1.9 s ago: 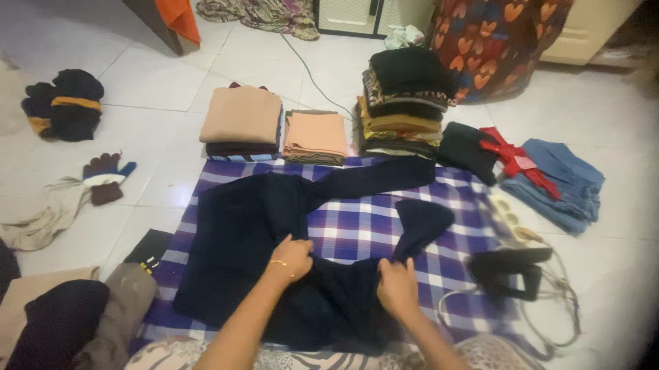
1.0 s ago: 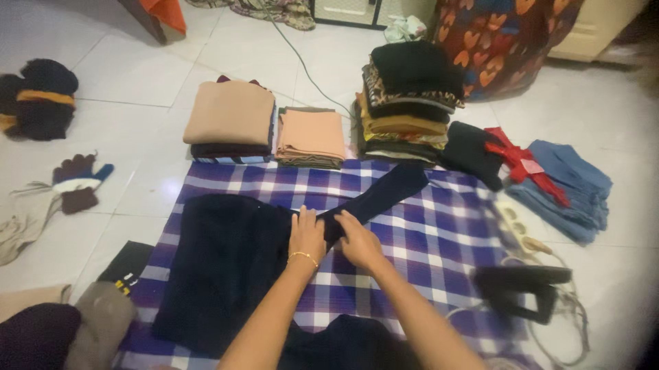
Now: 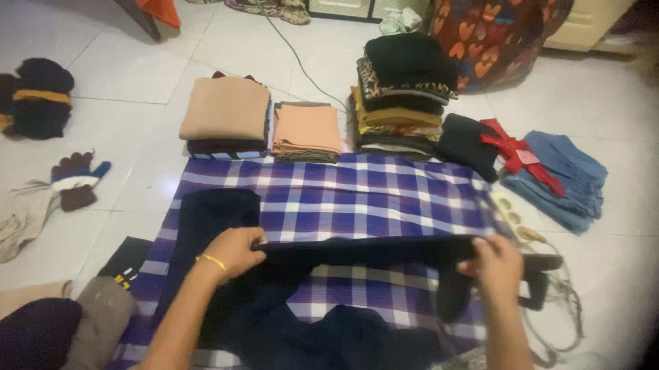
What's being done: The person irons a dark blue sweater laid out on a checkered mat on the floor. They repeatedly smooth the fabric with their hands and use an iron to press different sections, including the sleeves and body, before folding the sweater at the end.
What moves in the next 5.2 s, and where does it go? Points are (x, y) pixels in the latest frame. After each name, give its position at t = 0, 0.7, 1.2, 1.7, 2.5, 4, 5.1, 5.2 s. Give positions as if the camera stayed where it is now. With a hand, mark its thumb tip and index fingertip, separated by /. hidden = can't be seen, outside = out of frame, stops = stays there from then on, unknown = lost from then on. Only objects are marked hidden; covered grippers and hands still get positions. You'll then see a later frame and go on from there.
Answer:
dark navy garment: (273, 269) (291, 245) (289, 267) (295, 266) stops
black electric iron: (527, 273) (527, 273) (527, 273) (527, 273) (402, 282) (388, 277) (393, 249) (398, 250)
left hand: (261, 257)/(259, 246) (293, 287)/(299, 268) (250, 294)/(249, 295) (331, 277)/(325, 248) (347, 306)/(325, 251) stops
right hand: (478, 240)/(481, 234) (433, 268)/(434, 246) (460, 283)/(454, 272) (495, 305)/(498, 309) (404, 264)/(417, 259) (385, 256)/(402, 259) (390, 227)/(407, 228) (396, 229)/(412, 231)

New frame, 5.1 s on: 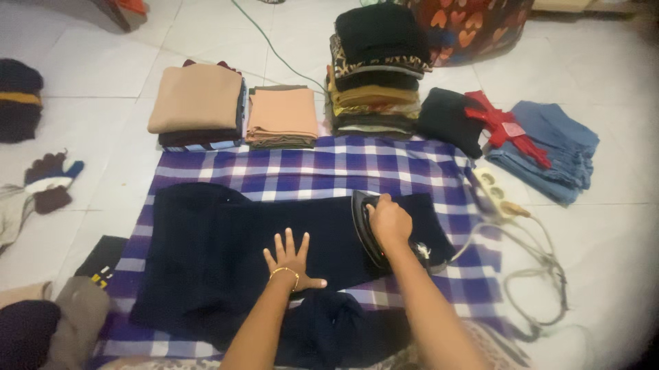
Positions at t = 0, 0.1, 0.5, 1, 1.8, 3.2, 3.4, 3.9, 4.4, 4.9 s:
black electric iron: (371, 228) (375, 229) (397, 232) (411, 231) (427, 240) (314, 277) (304, 272) (291, 225) (301, 243) (317, 270)
left hand: (326, 287)/(305, 234) (326, 287)/(305, 234) (327, 288)/(306, 234) (327, 287)/(306, 234) (327, 288)/(306, 234) (267, 309)/(245, 263) (268, 311)/(245, 263) (269, 311)/(247, 262) (267, 312)/(246, 263) (268, 310)/(239, 264)
right hand: (368, 206)/(385, 207) (373, 208)/(390, 210) (395, 213)/(413, 214) (411, 211)/(429, 214) (430, 220)/(448, 224) (319, 284)/(330, 267) (307, 278)/(320, 260) (287, 221)/(302, 207) (297, 235)/(318, 229) (319, 275)/(338, 263)

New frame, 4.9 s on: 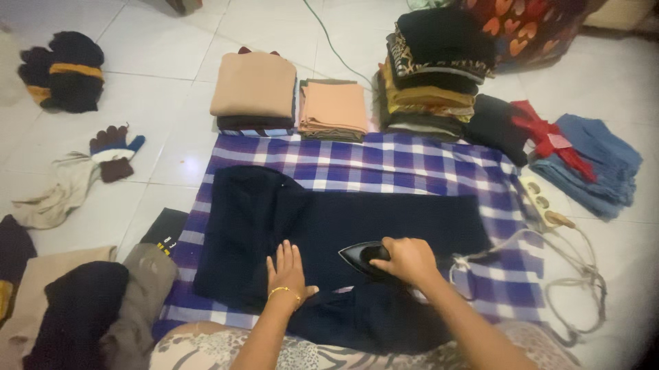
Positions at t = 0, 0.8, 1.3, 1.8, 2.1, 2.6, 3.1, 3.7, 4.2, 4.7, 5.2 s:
dark navy garment: (317, 245) (317, 245) (317, 245) (317, 245) (317, 245) (317, 245) (317, 245) (317, 245) (315, 239) (321, 242) (326, 256)
black electric iron: (373, 258) (371, 257) (406, 262) (350, 251) (357, 216) (436, 232) (515, 256) (547, 240) stops
right hand: (372, 263)/(391, 254) (370, 258)/(388, 247) (409, 265)/(426, 254) (348, 251)/(364, 237) (352, 208)/(371, 202) (434, 213)/(454, 217) (521, 234)/(545, 239) (547, 256)/(551, 259) (529, 272)/(545, 274) (429, 266)/(428, 260) (418, 223)/(415, 216)

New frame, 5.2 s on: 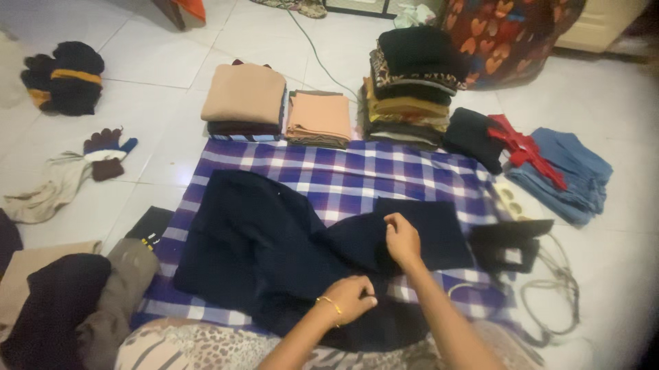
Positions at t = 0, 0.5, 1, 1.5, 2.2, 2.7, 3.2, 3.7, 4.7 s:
dark navy garment: (304, 257) (303, 250) (314, 243) (307, 229) stops
black electric iron: (509, 245) (509, 245) (509, 245) (509, 245) (509, 245) (509, 245) (497, 217) (351, 244) (340, 193)
left hand: (372, 300)/(367, 293) (276, 197)/(275, 179) (271, 193)/(270, 176) (246, 198)/(225, 182) (318, 246)/(320, 217) (329, 278)/(345, 249) (329, 262)/(308, 227) (328, 272)/(283, 235) (327, 275)/(297, 233)
right hand: (389, 224)/(388, 217) (364, 230)/(366, 222) (447, 196)/(449, 192) (355, 234)/(336, 217) (383, 252)/(389, 235) (465, 269)/(477, 263) (499, 229)/(520, 229) (346, 244)/(362, 234) (335, 181)/(352, 180)

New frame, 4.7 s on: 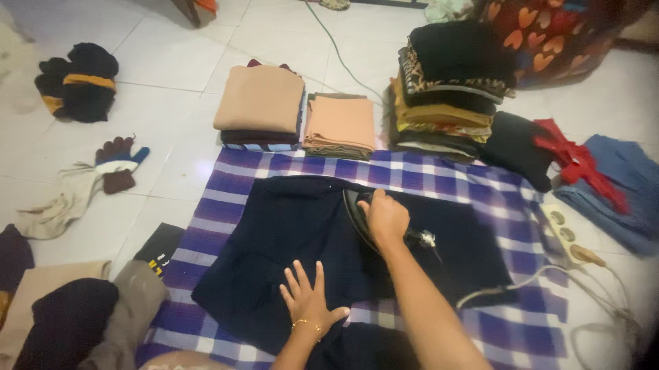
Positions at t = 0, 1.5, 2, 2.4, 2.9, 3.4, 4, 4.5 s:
black electric iron: (364, 219) (426, 232) (406, 260) (332, 271) (324, 263) (277, 240) (309, 221) (312, 200)
left hand: (349, 314)/(316, 262) (348, 314)/(316, 261) (252, 245)/(231, 228) (258, 248)/(243, 239) (251, 236)/(233, 232) (243, 237)/(230, 234) (262, 227)/(251, 201) (293, 243)/(279, 211)
right hand: (359, 204)/(378, 203) (425, 211)/(446, 215) (404, 252)/(425, 247) (330, 272)/(349, 261) (322, 265)/(343, 255) (271, 241)/(291, 232) (302, 210)/(325, 208) (307, 187)/(326, 184)

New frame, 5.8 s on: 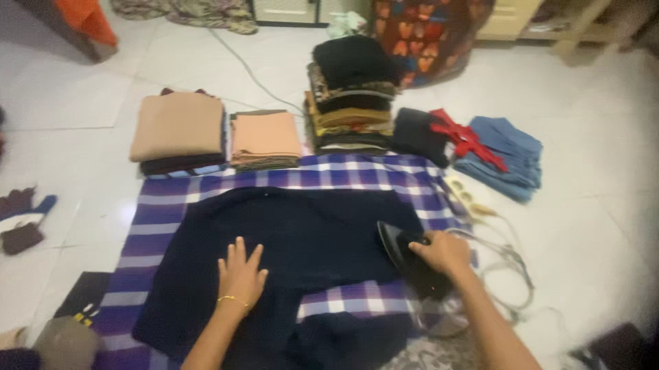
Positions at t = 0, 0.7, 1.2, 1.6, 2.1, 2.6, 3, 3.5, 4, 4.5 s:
dark navy garment: (273, 262) (273, 262) (273, 262) (292, 254) (290, 257) (257, 268) (273, 282) (291, 279) (288, 294) (289, 290)
black electric iron: (410, 258) (511, 265) (518, 265) (538, 276) stops
left hand: (265, 272)/(258, 243) (492, 325)/(495, 295) (452, 314)/(451, 291) (315, 275)/(317, 280) (245, 252)/(269, 246) (92, 268)/(113, 253) (139, 268)/(150, 261) (284, 285)/(280, 267) (306, 325)/(294, 277) outside/(310, 335)
right hand: (411, 244)/(425, 239) (504, 281)/(504, 275) (513, 283)/(528, 280) (528, 300)/(523, 291) (397, 322)/(400, 315) (383, 361)/(369, 331) (420, 331)/(408, 323) (420, 285)/(423, 279) (445, 289)/(444, 281) (435, 307)/(439, 305)

